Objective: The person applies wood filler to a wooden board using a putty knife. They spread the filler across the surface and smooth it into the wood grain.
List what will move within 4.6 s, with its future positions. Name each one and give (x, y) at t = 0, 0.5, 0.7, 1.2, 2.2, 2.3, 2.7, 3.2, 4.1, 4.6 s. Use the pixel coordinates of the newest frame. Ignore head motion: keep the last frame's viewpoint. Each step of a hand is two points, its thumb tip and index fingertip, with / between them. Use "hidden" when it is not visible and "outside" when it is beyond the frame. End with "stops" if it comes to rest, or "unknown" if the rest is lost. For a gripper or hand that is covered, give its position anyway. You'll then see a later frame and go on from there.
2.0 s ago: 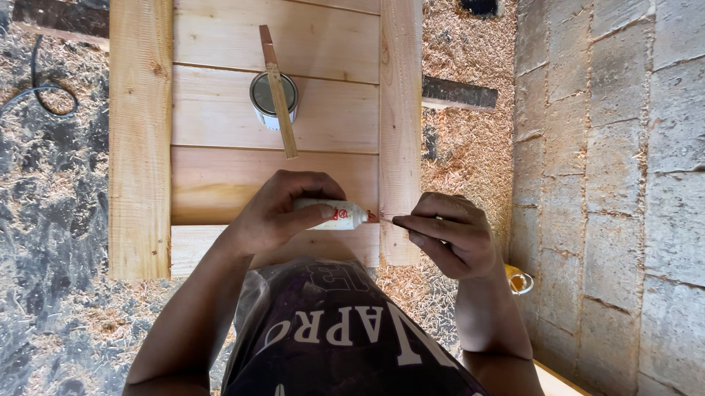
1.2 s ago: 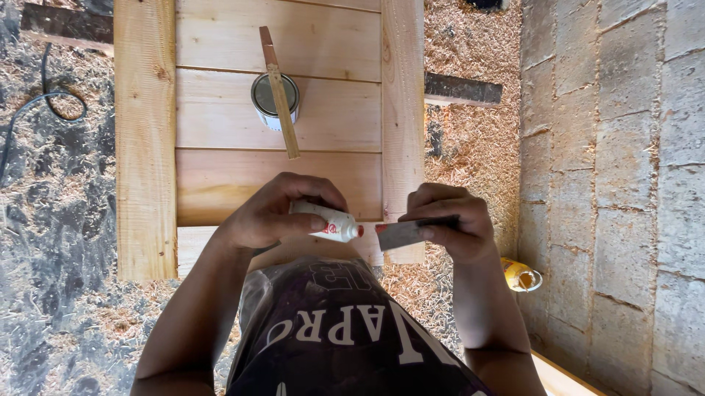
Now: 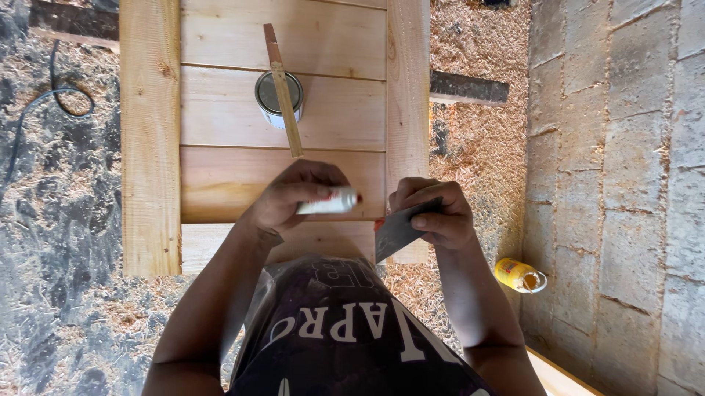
white hardener tube: (326, 201) (268, 87) (262, 78) stops
black-handled metal putty knife: (403, 229) (402, 216) (402, 209) (402, 197) (378, 200) (372, 202) (359, 226) (313, 258) (229, 245) (228, 246)
black-handled metal putty knife: hidden (250, 255) (250, 255) (250, 255) (231, 240) (234, 248) (225, 253) (151, 257) (36, 356) (47, 343)
left hand: (326, 196)/(345, 191) (275, 84)/(266, 89) (270, 73)/(262, 79) (249, 87)/(245, 89) (241, 238)/(224, 216) (250, 245)/(226, 217) (263, 246)/(245, 214) (231, 219)/(234, 210) (187, 247)/(189, 233) (189, 241)/(193, 225)
right hand: (420, 223)/(405, 211) (415, 210)/(405, 204) (418, 205)/(408, 188) (418, 192)/(408, 176) (387, 191)/(380, 180) (379, 193)/(371, 184) (367, 219)/(361, 207) (320, 255)/(313, 229) (233, 256)/(228, 244) (234, 254)/(224, 244)

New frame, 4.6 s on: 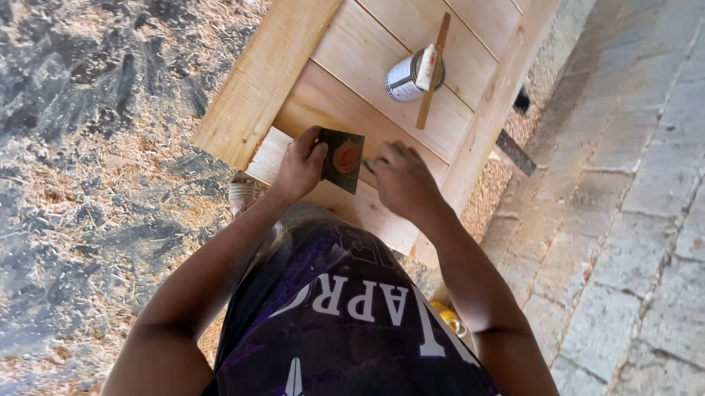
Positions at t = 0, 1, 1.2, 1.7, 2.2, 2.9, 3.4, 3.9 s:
black-handled metal putty knife: (370, 167) (354, 179) (347, 175) (357, 154) (368, 161) (351, 183) (350, 167) (344, 154)
black-handled metal putty knife: (338, 157) (330, 143) stops
right hand: (373, 176)/(365, 163) (358, 187)/(348, 165) (364, 182)/(350, 161) (366, 172)/(358, 162) (367, 180)/(358, 163) (363, 179)/(351, 169) (361, 175)/(351, 162) (365, 176)/(350, 159)

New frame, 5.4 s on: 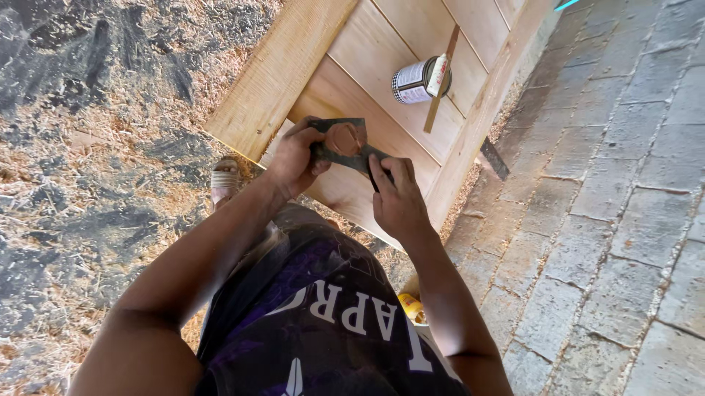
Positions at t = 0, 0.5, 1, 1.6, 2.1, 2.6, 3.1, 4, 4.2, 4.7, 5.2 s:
black-handled metal putty knife: (372, 165) (371, 170) (354, 173) (262, 256) (227, 233) (190, 186) (191, 163) (194, 157) (201, 172) (194, 194) (195, 188)
black-handled metal putty knife: (339, 141) (315, 130) (292, 139) (232, 200) (141, 204) (142, 266) (151, 252) (155, 239) (159, 238) (157, 244) (158, 237)
left hand: (321, 133)/(326, 127) (294, 127)/(297, 124) (267, 132)/(280, 121) (200, 195)/(211, 167) (108, 216)/(113, 193) (121, 276)/(120, 272) (130, 263)/(127, 257) (133, 250)/(132, 242) (138, 248)/(135, 241) (136, 254)/(133, 246) (138, 248)/(137, 238)
right hand: (379, 190)/(372, 156) (383, 188)/(372, 162) (367, 156)/(357, 142) (289, 250)/(259, 256) (240, 222)/(222, 226) (208, 182)/(189, 186) (208, 165)/(186, 170) (205, 161)/(188, 163) (217, 164)/(199, 164) (198, 185)/(190, 184) (206, 178)/(193, 180)

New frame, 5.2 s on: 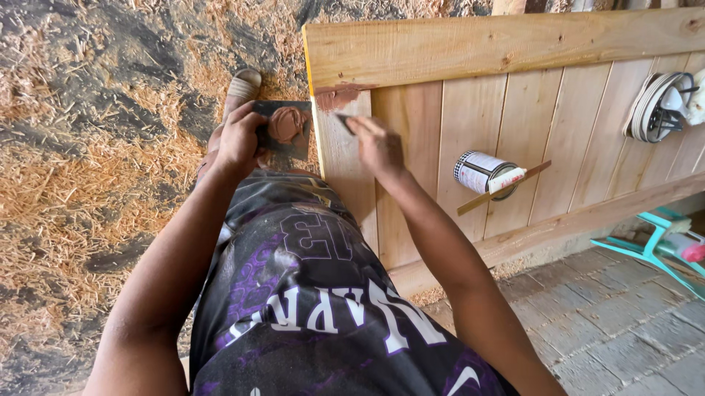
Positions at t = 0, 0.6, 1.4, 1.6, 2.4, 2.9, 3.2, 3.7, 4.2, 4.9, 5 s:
black-handled metal putty knife: (346, 123) (319, 144) (375, 104) (367, 107) (354, 99) (360, 89) (350, 77) (346, 104) (359, 76) (352, 108) (346, 115)
black-handled metal putty knife: (282, 126) (308, 123) (292, 111) (288, 118) (280, 123) (284, 127) (286, 125) (280, 117) (283, 117) (294, 111) (300, 108)
left hand: (261, 119)/(269, 112) (292, 109)/(301, 108) (269, 97)/(277, 85) (266, 105)/(275, 93) (260, 115)/(268, 107) (263, 118)/(266, 105) (265, 116)/(271, 109) (258, 112)/(267, 101) (261, 110)/(269, 103) (272, 110)/(279, 101) (279, 109)/(284, 102)
right hand: (363, 125)/(351, 118) (345, 148)/(321, 141) (377, 111)/(369, 100) (381, 115)/(372, 102) (367, 101)/(359, 97) (375, 95)/(365, 87) (367, 86)/(356, 76) (354, 117)/(339, 108) (364, 90)/(361, 78) (358, 118)/(357, 124) (346, 131)/(347, 132)

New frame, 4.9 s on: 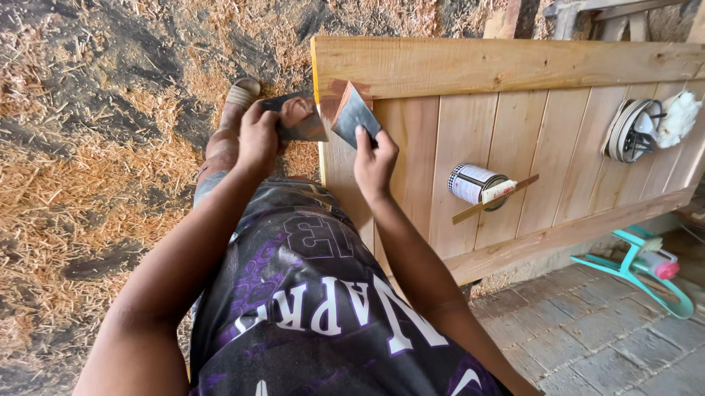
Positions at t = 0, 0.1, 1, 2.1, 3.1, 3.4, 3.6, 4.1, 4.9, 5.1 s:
black-handled metal putty knife: (354, 116) (348, 123) (385, 143) (364, 122) (323, 133) (326, 149) (329, 163) (375, 121) (427, 182) (438, 219)
black-handled metal putty knife: (295, 117) (301, 114) (323, 118) (261, 137) (265, 137) (283, 132) (287, 124) (277, 120) (358, 133) (383, 159)
left hand: (274, 115)/(281, 107) (281, 115)/(286, 108) (297, 115)/(305, 109) (237, 135)/(244, 125) (242, 139)/(245, 126) (263, 131)/(269, 123) (264, 123)/(268, 115) (254, 124)/(258, 116) (331, 132)/(336, 129) (358, 153)/(364, 152)
right hand: (359, 126)/(358, 132) (347, 138)/(348, 139) (388, 155)/(385, 138) (362, 130)/(362, 117) (327, 138)/(326, 140) (326, 167)/(327, 154) (337, 171)/(339, 165) (373, 137)/(375, 130) (431, 194)/(437, 178) (437, 226)/(442, 206)

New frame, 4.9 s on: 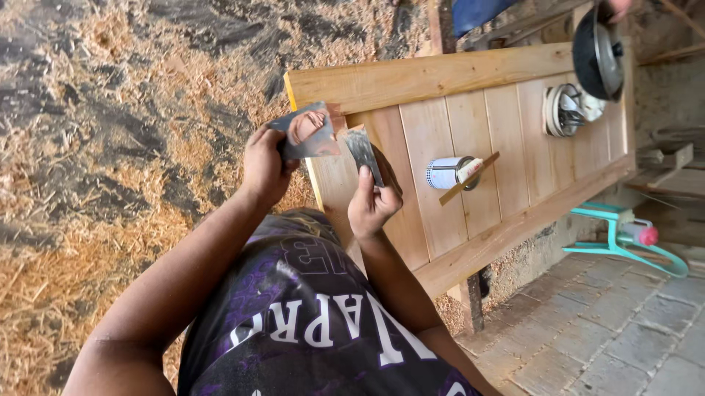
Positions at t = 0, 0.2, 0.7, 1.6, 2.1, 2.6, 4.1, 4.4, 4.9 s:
black-handled metal putty knife: (362, 155) (377, 182) (416, 258) (421, 278) (438, 283) (489, 289) (423, 275) (400, 270) (379, 236)
black-handled metal putty knife: (304, 132) (330, 151) (366, 217) (392, 282) (398, 254) (417, 252) (399, 263) (370, 230) (307, 224)
left hand: (281, 134)/(284, 131) (308, 149)/(312, 147) (350, 201)/(361, 198) (397, 252)/(399, 254) (395, 233)/(397, 237) (404, 243)/(411, 236) (390, 261)/(396, 249) (363, 227)/(367, 218) (298, 226)/(296, 218)
right hand: (368, 165)/(370, 150) (377, 188)/(377, 170) (418, 265)/(419, 251) (434, 284)/(425, 275) (446, 281)/(435, 277) (493, 290)/(489, 278) (440, 277)/(425, 275) (413, 268)/(400, 266) (387, 238)/(379, 231)

